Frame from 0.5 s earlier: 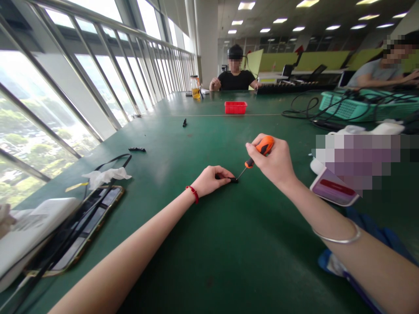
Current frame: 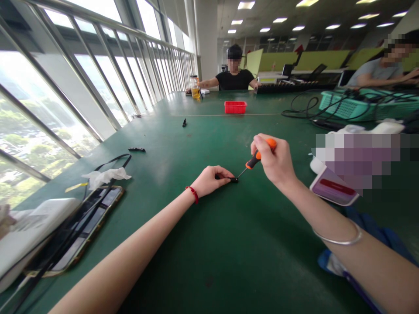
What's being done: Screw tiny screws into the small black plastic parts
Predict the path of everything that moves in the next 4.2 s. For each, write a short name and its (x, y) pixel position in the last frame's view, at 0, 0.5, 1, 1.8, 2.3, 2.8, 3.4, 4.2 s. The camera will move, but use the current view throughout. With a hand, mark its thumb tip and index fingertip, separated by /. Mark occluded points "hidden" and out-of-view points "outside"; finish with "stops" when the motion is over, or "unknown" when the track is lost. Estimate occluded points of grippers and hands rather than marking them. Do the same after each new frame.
right hand: (252, 139)/(256, 156) (253, 141)/(259, 150) (256, 143)/(256, 144) (252, 145)/(254, 144) (249, 143)/(253, 149) (249, 146)/(252, 142) (251, 144)/(251, 146) (248, 147)/(251, 145)

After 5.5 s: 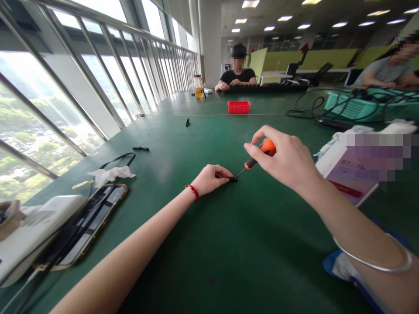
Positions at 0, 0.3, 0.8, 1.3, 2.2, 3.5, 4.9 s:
orange and black screwdriver: (253, 160) (250, 158) (253, 163) (252, 161) (251, 159) (245, 156) (245, 156)
right hand: (250, 148)/(254, 147) (249, 150)/(252, 141) (249, 148)/(253, 153) (254, 149)/(253, 142) (249, 139)/(255, 151) (245, 144)/(248, 145) (246, 142)/(248, 143)

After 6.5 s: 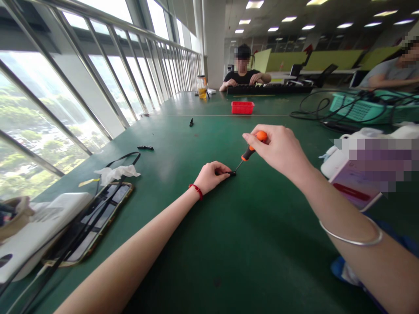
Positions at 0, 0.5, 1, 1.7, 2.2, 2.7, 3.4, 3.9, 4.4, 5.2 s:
orange and black screwdriver: (249, 153) (247, 152) (248, 154) (248, 154) (246, 153) (241, 157) (241, 157) (240, 158) (238, 157) (242, 158)
right hand: (247, 139)/(252, 146) (246, 141)/(250, 136) (244, 140)/(249, 141) (246, 140)/(251, 144) (247, 137)/(248, 145) (242, 143)/(243, 149) (239, 145)/(242, 148) (239, 148)/(240, 143) (238, 148)/(240, 146) (241, 144)/(246, 154)

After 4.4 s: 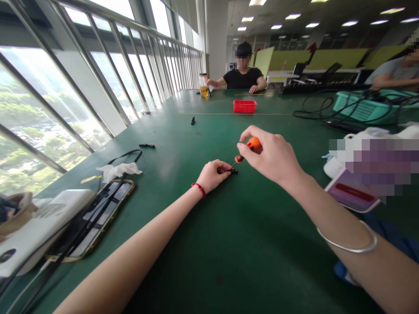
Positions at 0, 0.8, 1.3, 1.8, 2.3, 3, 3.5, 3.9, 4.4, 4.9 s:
orange and black screwdriver: (242, 155) (246, 156) (252, 155) stops
right hand: (241, 146)/(243, 144) (245, 142)/(250, 152) (253, 141)/(254, 151) (251, 137)/(254, 142) (250, 138)/(254, 143) (250, 138)/(256, 144) (251, 142)/(253, 133) (252, 145)/(251, 136) (253, 143)/(255, 131) (250, 142)/(253, 137)

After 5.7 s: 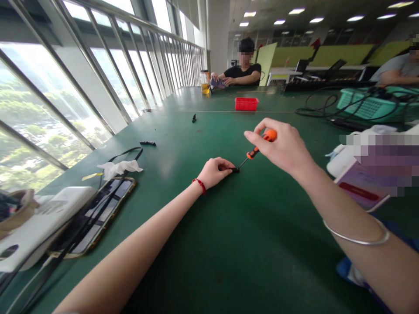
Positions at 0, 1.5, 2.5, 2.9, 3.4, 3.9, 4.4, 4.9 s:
orange and black screwdriver: (254, 151) (244, 164) (245, 167) (245, 167) (245, 167) (246, 167) (246, 166) (247, 164)
right hand: (249, 136)/(256, 141) (242, 174)/(241, 171) (244, 176)/(243, 173) (244, 177)/(242, 172) stops

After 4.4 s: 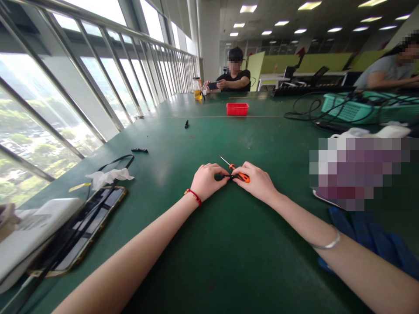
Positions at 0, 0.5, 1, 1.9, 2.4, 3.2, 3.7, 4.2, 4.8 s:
orange and black screwdriver: (236, 171) (237, 168) (245, 168) (241, 183) (242, 183) (242, 185) (257, 170) (245, 165) (235, 166)
thin black plastic piece: hidden (229, 175) (228, 194) (234, 198) (234, 194) (235, 196) (225, 173) (228, 172) hidden
left hand: (228, 178)/(228, 177) (228, 177)/(228, 176) (227, 195)/(227, 193) (232, 201)/(231, 200) (231, 196)/(233, 196) (233, 198)/(233, 194) (224, 177)/(222, 176) (228, 175)/(226, 175) (227, 177)/(227, 176)
right hand: (235, 179)/(233, 176) (237, 179)/(235, 174) (249, 180)/(241, 181) (241, 197)/(241, 201) (240, 195)/(242, 200) (241, 195)/(244, 202) (251, 179)/(250, 180) (240, 177)/(238, 174) (234, 177)/(232, 176)

